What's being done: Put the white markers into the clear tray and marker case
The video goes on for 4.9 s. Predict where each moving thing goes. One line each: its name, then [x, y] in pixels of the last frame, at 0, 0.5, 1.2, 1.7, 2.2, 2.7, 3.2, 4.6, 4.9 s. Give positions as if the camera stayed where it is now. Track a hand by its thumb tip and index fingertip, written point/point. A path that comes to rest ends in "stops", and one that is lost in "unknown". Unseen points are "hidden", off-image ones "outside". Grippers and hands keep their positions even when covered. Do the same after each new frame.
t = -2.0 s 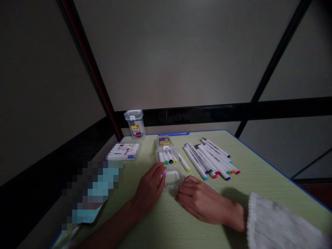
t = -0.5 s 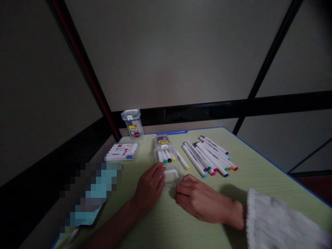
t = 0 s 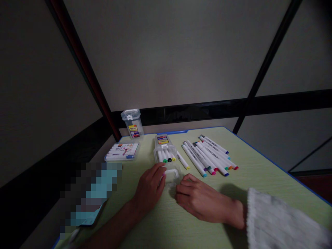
left hand: [163, 175]/[168, 170] [163, 175]/[169, 171] [163, 176]/[168, 171] [164, 175]/[168, 171] [164, 176]/[169, 172] [164, 175]/[169, 171] [162, 173]/[169, 167] [160, 168]/[163, 164] [159, 168]/[162, 166]

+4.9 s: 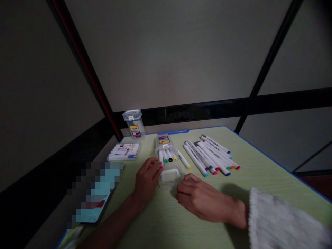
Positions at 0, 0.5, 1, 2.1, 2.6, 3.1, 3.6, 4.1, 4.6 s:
white marker with turquoise cap: [195, 159] [195, 159] [195, 159] [195, 159] [190, 159] [190, 161] [189, 163] [188, 165] [189, 158]
left hand: [160, 167]/[163, 165] [160, 168]/[163, 160] [159, 169]/[163, 159] [162, 175]/[167, 174] stops
right hand: [180, 201]/[182, 204] [179, 201]/[182, 204] [179, 201]/[182, 204] [199, 161]/[197, 156] [198, 165]/[197, 161] [196, 167]/[199, 166] [195, 169]/[199, 169] [194, 172]/[196, 172] [194, 167]/[196, 167]

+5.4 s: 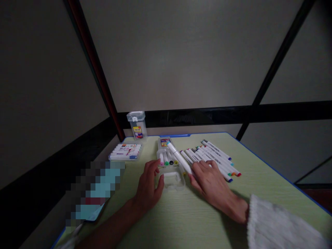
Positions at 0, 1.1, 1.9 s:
white marker with turquoise cap: [182, 160] [175, 168] [183, 166]
left hand: [161, 175]/[161, 161] [160, 173]/[156, 154] [159, 171]/[162, 160]
right hand: [191, 173]/[192, 176] [186, 178]/[190, 183] [191, 165]/[193, 169]

